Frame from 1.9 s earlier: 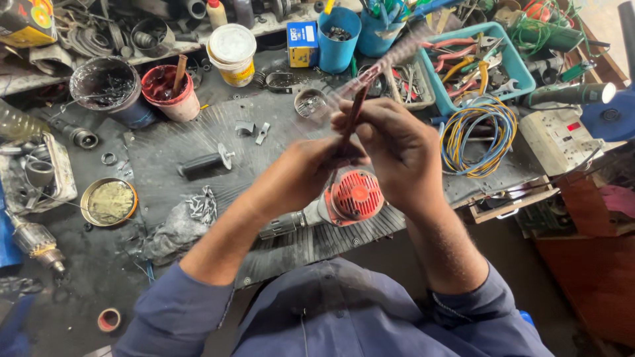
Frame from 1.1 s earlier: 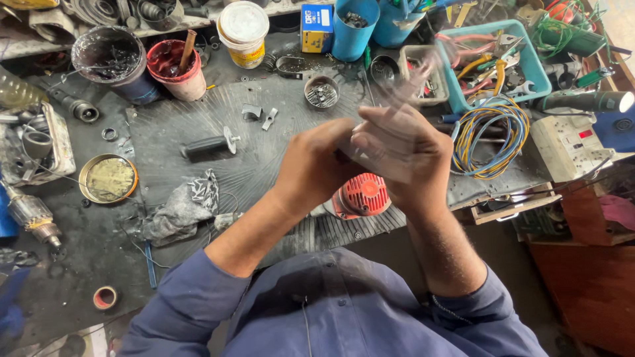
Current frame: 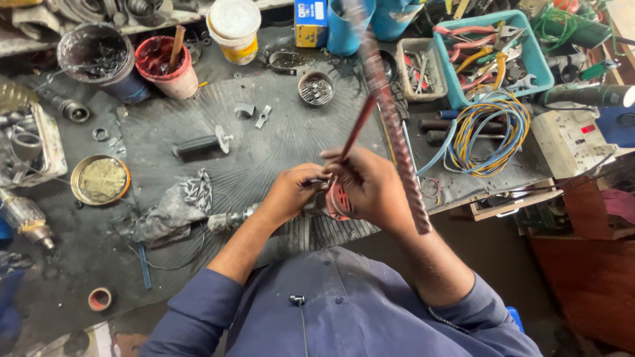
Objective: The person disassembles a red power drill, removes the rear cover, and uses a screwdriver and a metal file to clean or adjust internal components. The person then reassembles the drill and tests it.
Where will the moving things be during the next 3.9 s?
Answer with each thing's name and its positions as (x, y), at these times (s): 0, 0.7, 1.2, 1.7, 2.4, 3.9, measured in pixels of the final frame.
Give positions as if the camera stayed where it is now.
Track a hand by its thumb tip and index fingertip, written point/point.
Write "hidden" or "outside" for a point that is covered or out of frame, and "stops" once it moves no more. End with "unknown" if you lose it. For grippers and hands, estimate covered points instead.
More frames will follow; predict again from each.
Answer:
red T-handle socket wrench: (365, 114) (477, 110) (482, 156) (341, 205) (354, 220) (447, 257)
red and grey power drill: (317, 203) (317, 203) (317, 203) (333, 193) stops
left hand: (323, 187)/(330, 175) (326, 103)/(323, 95) (393, 181)/(399, 153) (369, 214)/(374, 204) (379, 236)/(379, 219) (464, 290)/(429, 262)
right hand: (334, 167)/(330, 155) (452, 126)/(443, 113) (448, 171)/(440, 162) (344, 228)/(339, 210) (342, 214)/(357, 199) (343, 224)/(345, 209)

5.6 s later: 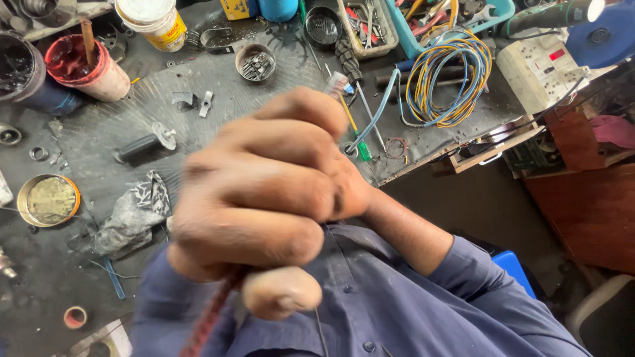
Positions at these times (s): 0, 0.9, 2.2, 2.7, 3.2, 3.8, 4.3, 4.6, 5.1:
red T-handle socket wrench: (243, 268) (312, 71) (282, 217) (264, 184) (316, 191) (295, 192) (305, 170) (310, 159) (313, 177)
left hand: (325, 311)/(301, 244) (228, 137)/(212, 48) (298, 211)/(266, 187) (237, 214)/(293, 185) (280, 198)/(301, 107) (298, 209)/(272, 168) (296, 197)/(304, 161) (294, 201)/(298, 183) (304, 206)/(294, 186)
right hand: (252, 182)/(277, 167) (307, 196)/(293, 171) (314, 284)/(538, 107) unknown

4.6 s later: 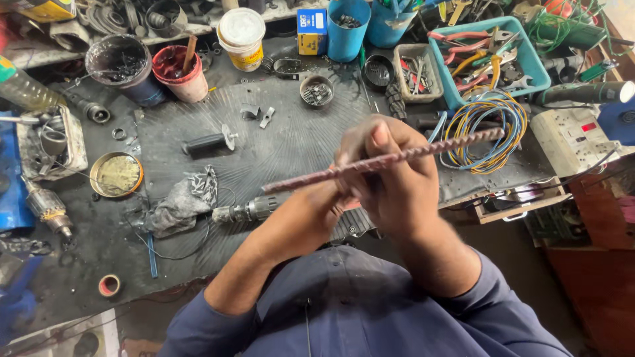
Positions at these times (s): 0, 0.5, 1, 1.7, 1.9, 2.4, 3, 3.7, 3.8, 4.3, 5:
red T-handle socket wrench: (382, 162) (386, 173) (392, 167) (388, 165) (390, 166) (372, 155) (394, 161) (372, 175) (377, 165) (358, 187) (340, 214)
left hand: (349, 202)/(356, 187) (361, 206)/(357, 186) (345, 203)/(361, 189) (344, 205)/(360, 193) (342, 198)/(362, 191) (356, 196)/(351, 184) (361, 202)/(364, 192) (360, 198)/(362, 169) (363, 206)/(368, 174) (353, 194)/(353, 179) (344, 207)/(344, 194)
right hand: (389, 138)/(361, 160) (440, 181)/(387, 172) (424, 162)/(377, 167) (403, 121)/(373, 183) (421, 155)/(374, 186) (392, 134)/(368, 184) (396, 120)/(377, 177) (345, 195)/(352, 167) (354, 191)/(356, 176) (354, 210)/(351, 191) (358, 220)/(344, 193)

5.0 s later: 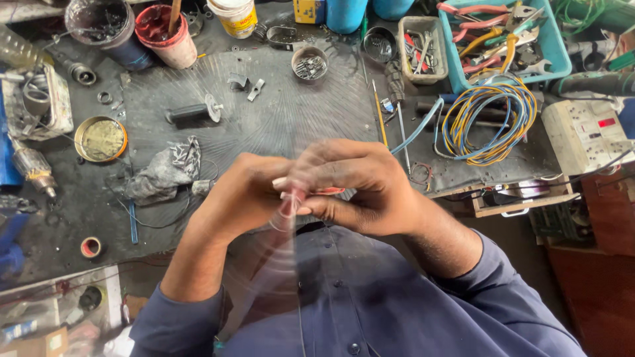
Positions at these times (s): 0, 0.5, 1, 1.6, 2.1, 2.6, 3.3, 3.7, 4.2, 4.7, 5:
red T-handle socket wrench: (292, 198) (310, 186) (286, 200) (267, 177) (270, 165) (282, 182) (339, 193) (346, 172) (345, 166) (330, 157) (336, 132)
left hand: (305, 191)/(307, 177) (313, 202)/(327, 170) (307, 186)/(298, 184) (302, 193)/(304, 185) (320, 192)/(335, 172) (306, 177)/(303, 168) (315, 191)/(303, 177) (310, 199)/(289, 180) (317, 193)/(303, 181) (313, 190)/(300, 186) (310, 191)/(300, 185)
right hand: (303, 207)/(285, 177) (305, 215)/(296, 179) (314, 226)/(298, 202) (315, 218)/(303, 183) (314, 196)/(313, 162) (301, 210)/(296, 179) (284, 205)/(292, 163) (306, 185)/(303, 169) (292, 189)/(301, 170) (302, 175)/(298, 153) (308, 170)/(300, 144)

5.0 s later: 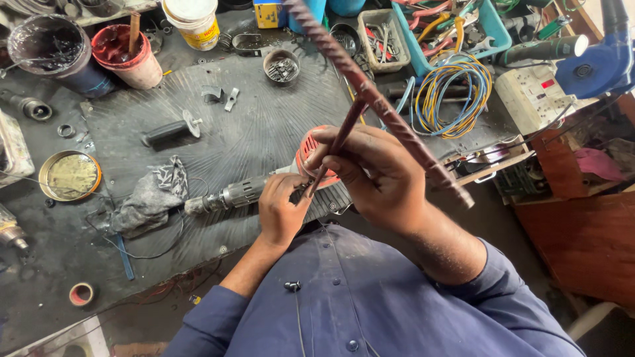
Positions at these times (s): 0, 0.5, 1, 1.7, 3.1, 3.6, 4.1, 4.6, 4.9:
red T-handle socket wrench: (351, 117) (453, 109) (465, 83) (373, 123) (445, 151) (440, 156) (431, 158) (389, 125) (370, 73)
red and grey power drill: (300, 169) (300, 169) (300, 169) (300, 169) (314, 191) (313, 192) (311, 192) (294, 181) (283, 177)
left hand: (312, 187)/(303, 183) (313, 179)/(300, 178) (314, 178)/(303, 178) (279, 127)/(269, 125) (351, 229)/(321, 157) (352, 231)/(322, 159) (351, 228)/(322, 157) (359, 178)/(339, 124) (350, 118)/(342, 114)
right hand: (329, 158)/(319, 134) (508, 91)/(510, 57) (499, 65)/(490, 42) (385, 133)/(372, 132) (601, 139)/(547, 114) (611, 140)/(549, 116) (601, 149)/(533, 124) (507, 92)/(447, 75) (433, 20)/(388, 7)

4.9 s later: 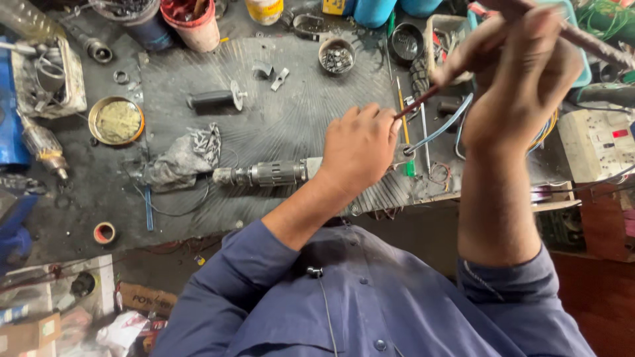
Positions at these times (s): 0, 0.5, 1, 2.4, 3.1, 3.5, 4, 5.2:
red T-handle socket wrench: (442, 86) (413, 82) (447, 49) (432, 81) (434, 90) (431, 85) (442, 90) (466, 83)
left hand: (400, 126)/(391, 119) (399, 139)/(385, 111) (390, 146)/(385, 115) (391, 150)/(383, 127) (391, 148)/(386, 112) (391, 148)/(390, 112) (395, 153)/(393, 116) (395, 154)/(393, 122)
right hand: (534, 44)/(482, 19) (450, 17)/outside outside (539, 8)/(489, 35) (548, 58)/(498, 53) (548, 16)/(489, 32) (538, 15)/(479, 42) (547, 47)/(482, 55)

